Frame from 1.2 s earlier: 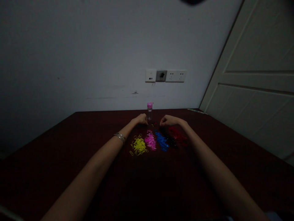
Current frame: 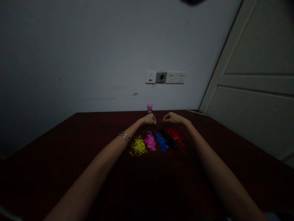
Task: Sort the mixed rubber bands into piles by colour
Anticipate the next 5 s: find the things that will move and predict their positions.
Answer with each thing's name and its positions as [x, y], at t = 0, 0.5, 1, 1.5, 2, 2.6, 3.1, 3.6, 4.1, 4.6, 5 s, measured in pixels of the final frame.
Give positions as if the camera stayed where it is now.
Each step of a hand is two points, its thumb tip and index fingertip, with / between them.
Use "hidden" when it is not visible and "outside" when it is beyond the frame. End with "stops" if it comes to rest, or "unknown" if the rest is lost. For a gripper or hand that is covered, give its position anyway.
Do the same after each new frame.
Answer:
black rubber band: hidden hidden hidden hidden [145, 125] [148, 123] [158, 127] hidden hidden hidden hidden
black rubber band: hidden hidden hidden hidden hidden hidden hidden [151, 124] [153, 124] [163, 130] hidden
left hand: [154, 124]/[155, 125] [159, 126]/[160, 127] [146, 120]/[145, 123] [143, 118]/[143, 123] [141, 117]/[142, 122] [140, 117]/[142, 122] [142, 118]/[142, 122] [152, 124]/[151, 123] [153, 123]/[154, 123] [162, 129]/[162, 129] [155, 121]/[155, 124]
right hand: [166, 122]/[164, 123] [167, 122]/[165, 124] [164, 123]/[161, 124] [153, 124]/[149, 124] [149, 125]/[146, 126] [153, 122]/[149, 123] [163, 126]/[159, 127] [162, 124]/[158, 126] [163, 123]/[159, 125] [167, 119]/[163, 120] [165, 121]/[162, 122]

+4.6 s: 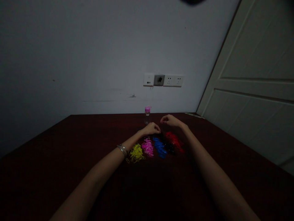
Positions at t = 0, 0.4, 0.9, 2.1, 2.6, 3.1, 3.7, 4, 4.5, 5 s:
yellow rubber band: [150, 129] [150, 129] [150, 129] [150, 129] [150, 129] [150, 129] [149, 129] [139, 132] [131, 142] [132, 142]
left hand: [160, 133]/[160, 133] [153, 125]/[152, 127] [143, 122]/[143, 126] [143, 122]/[144, 127] [143, 123]/[144, 127] [147, 128]/[147, 128] [147, 129]/[148, 130] [136, 133]/[138, 133] [129, 140]/[130, 141] [132, 133]/[134, 135]
right hand: [165, 123]/[161, 124] [163, 124]/[160, 125] [153, 130]/[153, 130] [154, 129]/[154, 130] [154, 129]/[154, 130] [163, 129]/[162, 131] [164, 128]/[161, 129] [160, 127]/[158, 127] [156, 129]/[151, 127] [154, 128]/[151, 126]

